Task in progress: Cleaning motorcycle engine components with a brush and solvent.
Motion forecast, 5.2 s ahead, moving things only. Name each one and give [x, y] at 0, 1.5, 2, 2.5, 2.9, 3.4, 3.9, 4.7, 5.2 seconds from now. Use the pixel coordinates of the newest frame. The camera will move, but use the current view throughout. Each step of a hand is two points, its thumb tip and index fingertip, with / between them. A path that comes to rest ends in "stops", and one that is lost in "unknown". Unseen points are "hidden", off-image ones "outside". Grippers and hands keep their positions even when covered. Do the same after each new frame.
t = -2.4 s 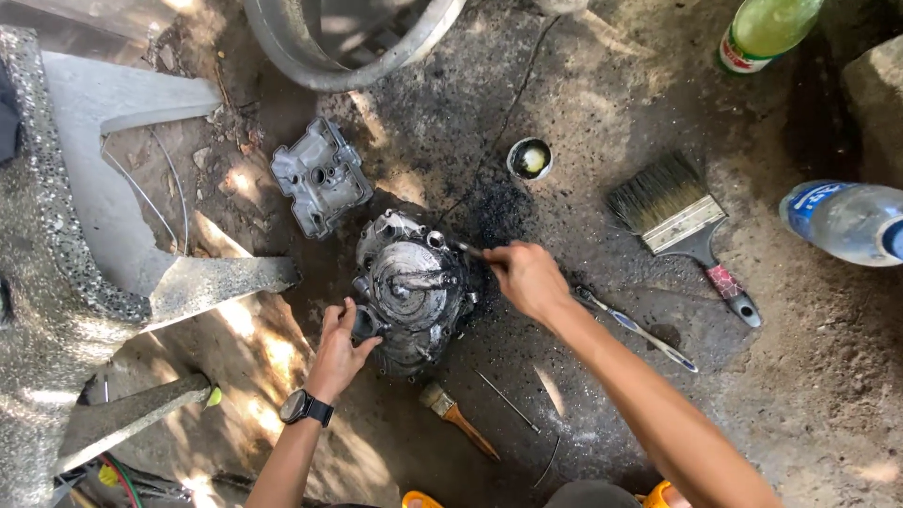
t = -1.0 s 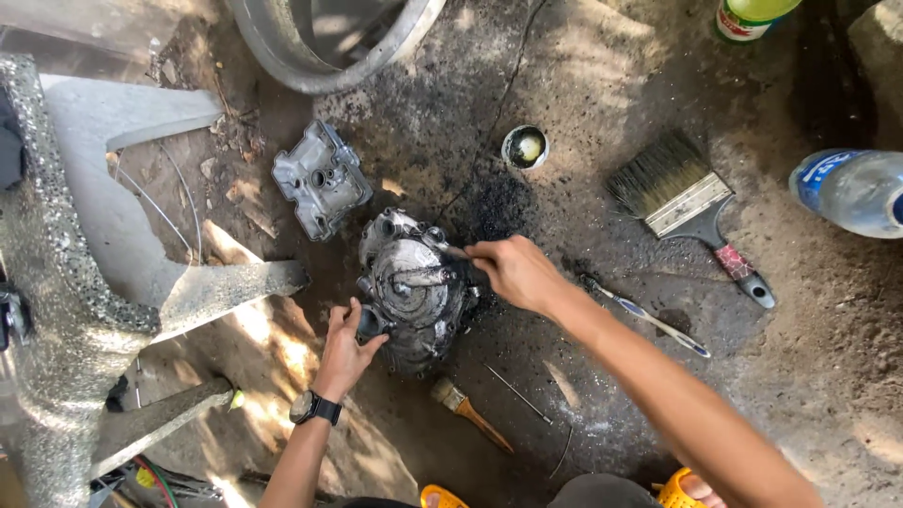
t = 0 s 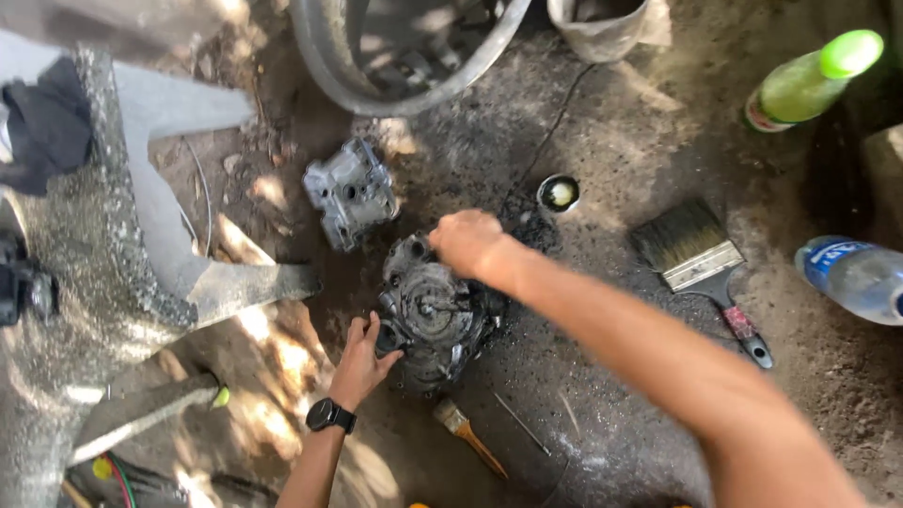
long-handled wire brush: [473, 251] [528, 243] [521, 273] [546, 295] [537, 281] [556, 286] [532, 315] [544, 306] [521, 346]
left hand: [398, 357]/[372, 315] [392, 358]/[366, 317] [392, 355]/[366, 312] [391, 347]/[365, 304] [387, 339]/[362, 295] stops
right hand: [457, 248]/[454, 249] [488, 248]/[477, 247] [495, 274]/[468, 264] [522, 298]/[515, 278] [513, 272]/[502, 260] [517, 273]/[505, 264] [521, 303]/[515, 288] [520, 304]/[512, 292] [505, 326]/[499, 313]

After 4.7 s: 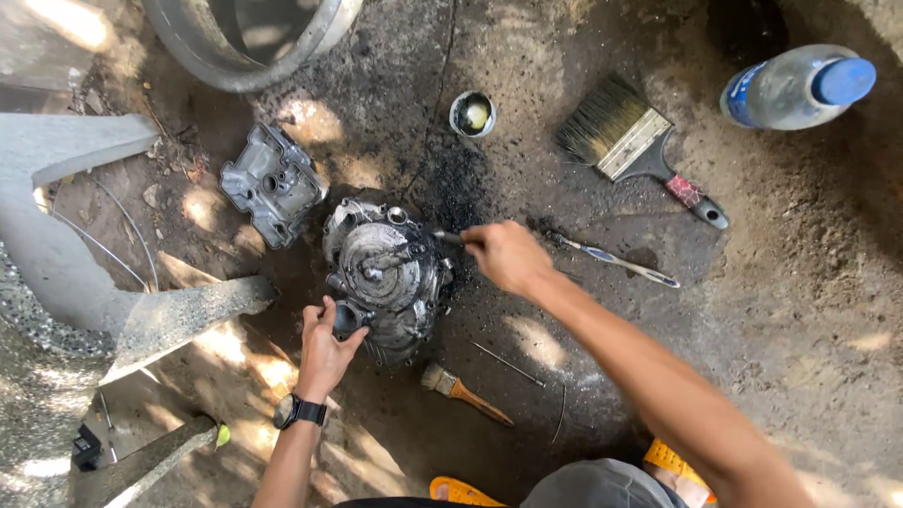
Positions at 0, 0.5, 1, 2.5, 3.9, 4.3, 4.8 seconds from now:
long-handled wire brush: [498, 248] [485, 294] [481, 316] [484, 305] [484, 302] [505, 289] [504, 276]
left hand: [363, 331]/[327, 295] [364, 331]/[327, 296] [368, 328]/[330, 294] [377, 326]/[335, 296] [381, 325]/[340, 298] [388, 323]/[345, 295] [395, 323]/[352, 294]
right hand: [474, 254]/[464, 245] [463, 278]/[455, 268] [461, 293]/[458, 283] [466, 287]/[465, 282] [463, 284]/[467, 276] [487, 295]/[477, 280] [490, 281]/[467, 268]

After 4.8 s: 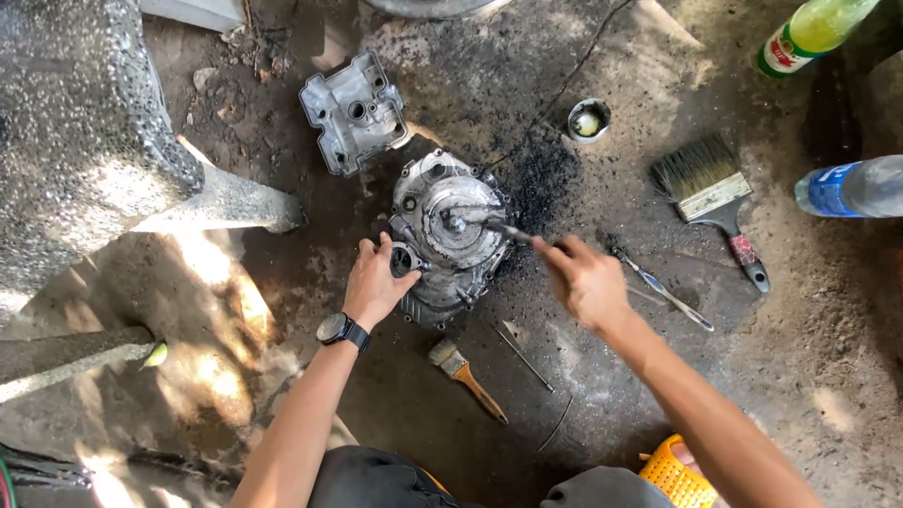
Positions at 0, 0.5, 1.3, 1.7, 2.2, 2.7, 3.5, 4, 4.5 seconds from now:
long-handled wire brush: [567, 260] [567, 258] [585, 251] [573, 250] [567, 243] [555, 244] [573, 208] [596, 185] [585, 186]
right hand: [549, 261]/[536, 241] [550, 256]/[538, 237] [559, 251]/[542, 233] [543, 251]/[531, 235] [547, 250]/[522, 225] [544, 252]/[515, 227] [545, 206]/[532, 200] [553, 193]/[543, 195] [548, 197]/[536, 197]

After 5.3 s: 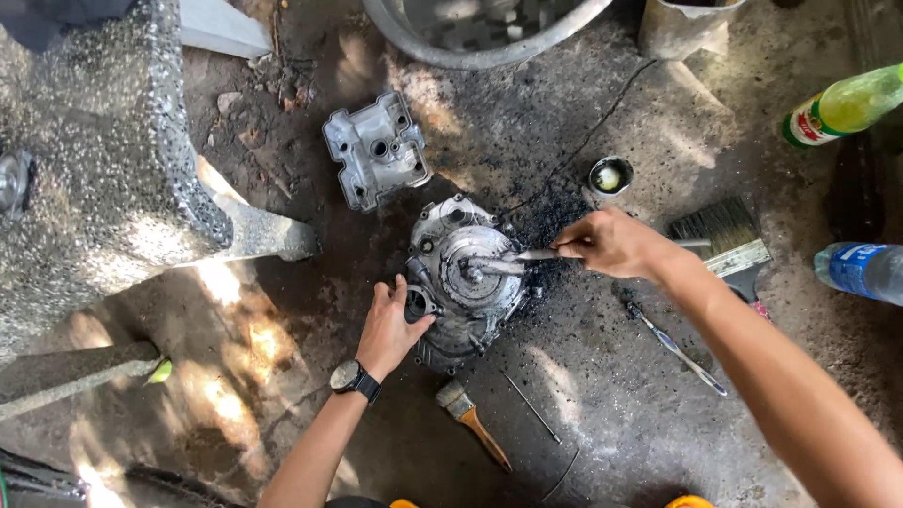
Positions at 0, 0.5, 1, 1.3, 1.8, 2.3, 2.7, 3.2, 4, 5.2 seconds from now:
long-handled wire brush: [607, 250] [584, 239] [614, 280] [587, 301] [593, 299] [599, 288] [602, 290] [588, 312] [595, 324] [560, 361]
right hand: [557, 252]/[545, 254] [551, 244]/[538, 246] [583, 277]/[572, 270] [561, 292]/[553, 276] [569, 290]/[554, 276] [577, 282]/[559, 274] [576, 277]/[561, 268] [576, 296]/[566, 279] [576, 309]/[569, 295] [546, 341]/[538, 317]

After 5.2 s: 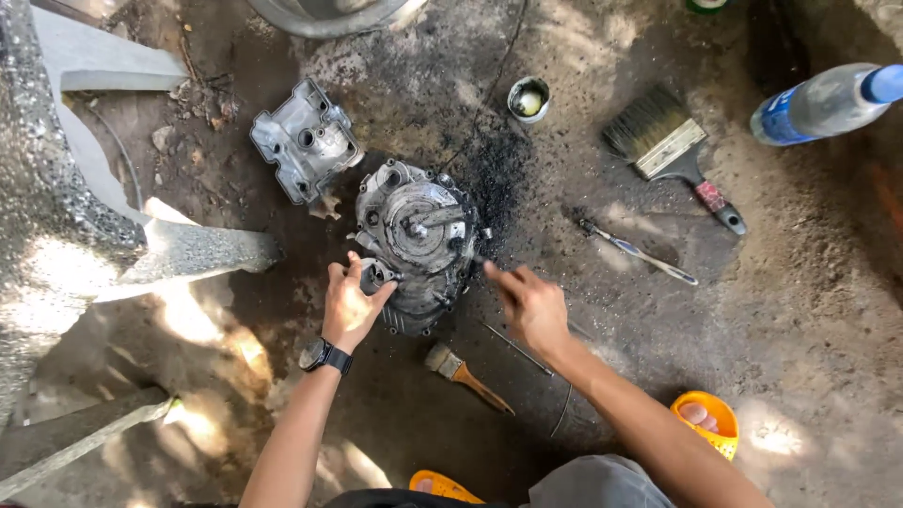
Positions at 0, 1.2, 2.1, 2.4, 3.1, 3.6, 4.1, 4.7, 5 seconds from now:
long-handled wire brush: [522, 298] [519, 292] [587, 216] [587, 219] [555, 288] [565, 304] [550, 305] [542, 288] [482, 259]
left hand: [392, 285]/[351, 249] [394, 287]/[352, 254] [402, 285]/[361, 251] [403, 284]/[361, 251] [404, 281]/[363, 247] [407, 277]/[367, 243] stops
right hand: [504, 283]/[488, 262] [502, 282]/[499, 263] [545, 219]/[534, 213] [548, 224]/[535, 217] [530, 275]/[523, 259] [541, 289]/[539, 277] [520, 279]/[515, 269] [510, 282]/[500, 272] [461, 259]/[435, 243]

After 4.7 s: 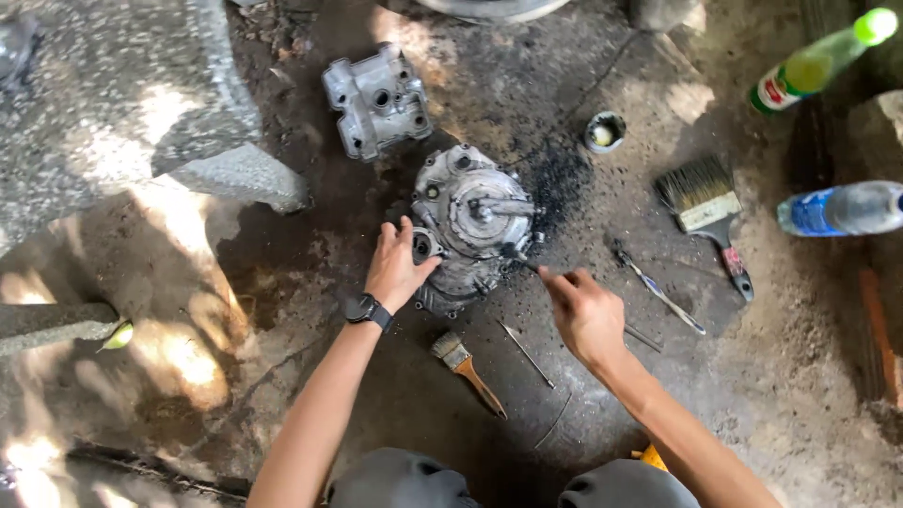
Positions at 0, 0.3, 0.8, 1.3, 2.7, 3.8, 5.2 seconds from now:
long-handled wire brush: [578, 298] [530, 258] [532, 248] [533, 220] [584, 175] [572, 263] [496, 315]
left hand: [435, 261]/[403, 216] [434, 259]/[401, 215] [436, 262]/[400, 219] [439, 260]/[403, 217] [440, 260]/[403, 218] [424, 267]/[403, 222] [417, 268]/[409, 234]
right hand: [548, 286]/[540, 275] [510, 252]/[485, 232] [496, 222]/[505, 218] [489, 221]/[483, 212] [532, 176]/[515, 177] [533, 258]/[521, 244] [480, 321]/[453, 290]

